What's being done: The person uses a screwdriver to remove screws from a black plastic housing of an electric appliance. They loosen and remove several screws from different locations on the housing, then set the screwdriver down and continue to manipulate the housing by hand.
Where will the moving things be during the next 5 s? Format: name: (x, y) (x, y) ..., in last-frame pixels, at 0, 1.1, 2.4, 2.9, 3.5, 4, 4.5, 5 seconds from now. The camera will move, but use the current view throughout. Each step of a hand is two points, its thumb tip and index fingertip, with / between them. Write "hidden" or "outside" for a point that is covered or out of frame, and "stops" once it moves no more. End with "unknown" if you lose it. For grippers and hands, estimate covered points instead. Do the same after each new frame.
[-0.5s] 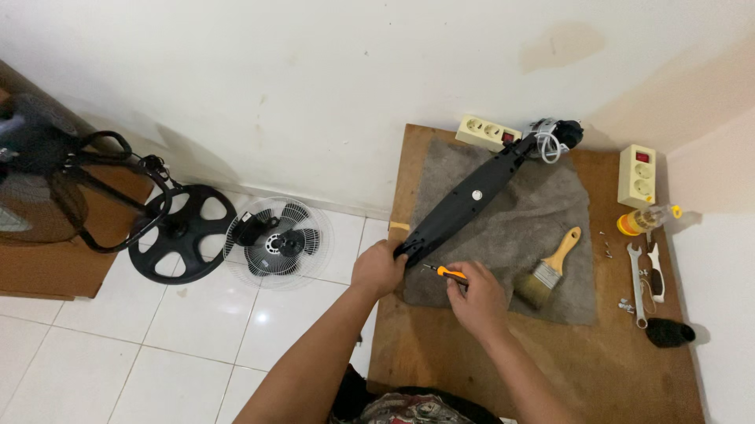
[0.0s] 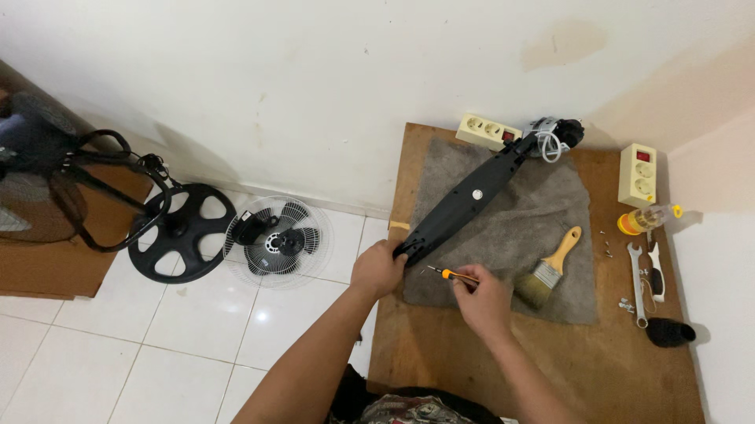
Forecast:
orange and black screwdriver: (453, 274) (437, 263) (445, 269) (440, 260) (437, 247) (435, 250) stops
right hand: (455, 278)/(459, 271) (430, 266)/(437, 265) (445, 277)/(451, 265) (444, 269)/(442, 258) (434, 250)/(443, 245) (441, 254)/(440, 245) (439, 252)/(437, 243) (437, 248)/(436, 241)

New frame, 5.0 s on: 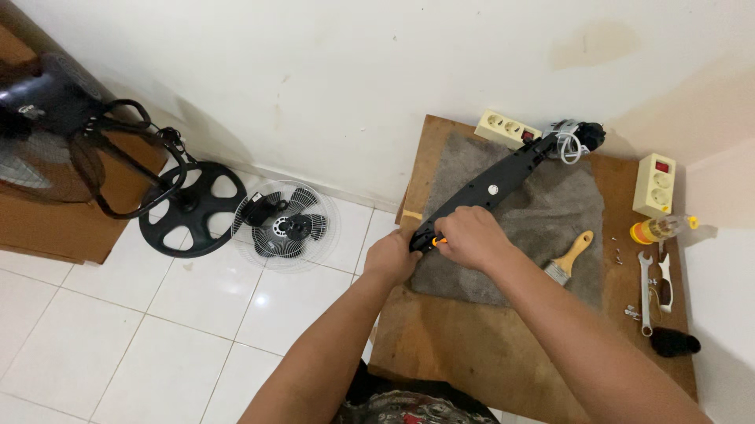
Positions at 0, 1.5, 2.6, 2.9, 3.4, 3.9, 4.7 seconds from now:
right hand: (444, 243)/(444, 237) (436, 241)/(438, 231) (442, 239)/(463, 235) (437, 242)/(456, 235) (439, 242)/(453, 232) (433, 245)/(451, 238) (439, 241)/(458, 240)

